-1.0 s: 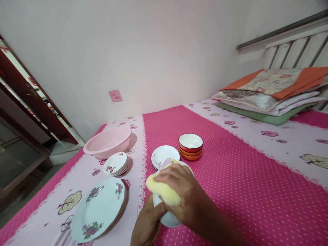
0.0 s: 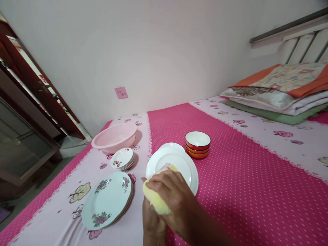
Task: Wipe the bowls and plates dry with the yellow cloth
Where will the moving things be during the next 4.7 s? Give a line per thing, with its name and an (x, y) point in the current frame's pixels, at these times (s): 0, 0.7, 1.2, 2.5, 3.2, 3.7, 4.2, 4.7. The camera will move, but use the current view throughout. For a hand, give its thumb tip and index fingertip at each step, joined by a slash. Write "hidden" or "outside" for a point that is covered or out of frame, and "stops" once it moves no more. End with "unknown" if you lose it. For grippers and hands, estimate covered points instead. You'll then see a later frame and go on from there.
plain white plate: (172, 175) (153, 174) hidden (169, 173) (163, 174) (182, 196) (161, 179) (160, 171)
yellow cloth: (158, 193) (165, 183) (167, 180) (155, 197) (199, 171) (178, 172) (203, 187) (176, 183)
left hand: (151, 177)/(157, 174) (132, 181)/(145, 168) unknown
right hand: (157, 202)/(144, 188) (164, 189)/(156, 177) (164, 184)/(156, 171) (152, 211)/(140, 196) (192, 164)/(189, 155) (174, 178)/(169, 163) (191, 161)/(180, 158) (174, 184)/(166, 172)

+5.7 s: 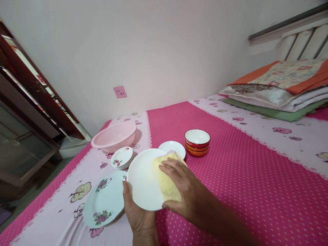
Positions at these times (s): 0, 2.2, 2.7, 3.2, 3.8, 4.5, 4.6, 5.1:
plain white plate: (152, 180) hidden hidden (164, 151) (167, 151) stops
yellow cloth: (168, 175) (174, 238) (166, 220) (159, 205) (177, 205) (169, 208) (170, 207) (171, 210)
right hand: (166, 198)/(159, 168) outside unknown

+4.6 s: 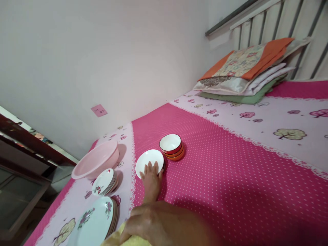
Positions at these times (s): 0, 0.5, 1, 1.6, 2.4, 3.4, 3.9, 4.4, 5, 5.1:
yellow cloth: (123, 240) (123, 243) (142, 218) (146, 217) (155, 211) (168, 216) (173, 210) stops
left hand: (160, 170)/(157, 162) (159, 172)/(156, 162) (128, 209)/(138, 197) (134, 206)/(140, 203) (141, 200)/(153, 194) (156, 201)/(157, 201) (150, 199)/(155, 205) (149, 199)/(155, 204) (147, 199)/(154, 204) (147, 199)/(154, 205)
right hand: outside outside (140, 211)/(134, 202) (150, 223)/(150, 207) (157, 197)/(156, 203) (166, 209)/(164, 190) (185, 193)/(181, 183) (183, 183)/(184, 183) (182, 187)/(184, 188) (182, 185)/(186, 188)

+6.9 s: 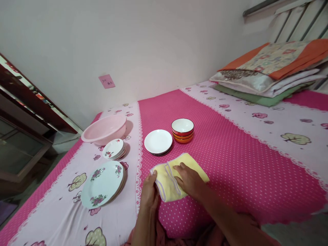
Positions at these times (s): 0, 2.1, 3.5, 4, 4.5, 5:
yellow cloth: (178, 177) (171, 184) (173, 185) stops
left hand: (160, 170)/(161, 171) (153, 171)/(158, 173) (159, 179)/(159, 189) (158, 179)/(158, 188) (160, 178)/(161, 186) (159, 177)/(162, 187)
right hand: (177, 177)/(172, 171) (177, 171)/(177, 172) (188, 160)/(189, 162) (194, 169)/(200, 172) (196, 169)/(199, 168) (173, 180)/(169, 166)

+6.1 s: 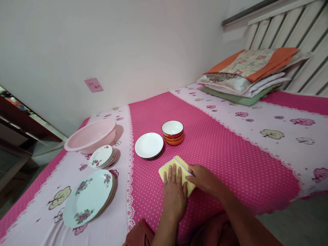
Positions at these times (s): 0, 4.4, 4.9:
large plate with purple flowers: (88, 197) (79, 221) outside
left hand: (182, 182)/(181, 168) (80, 238)/(75, 237) unknown

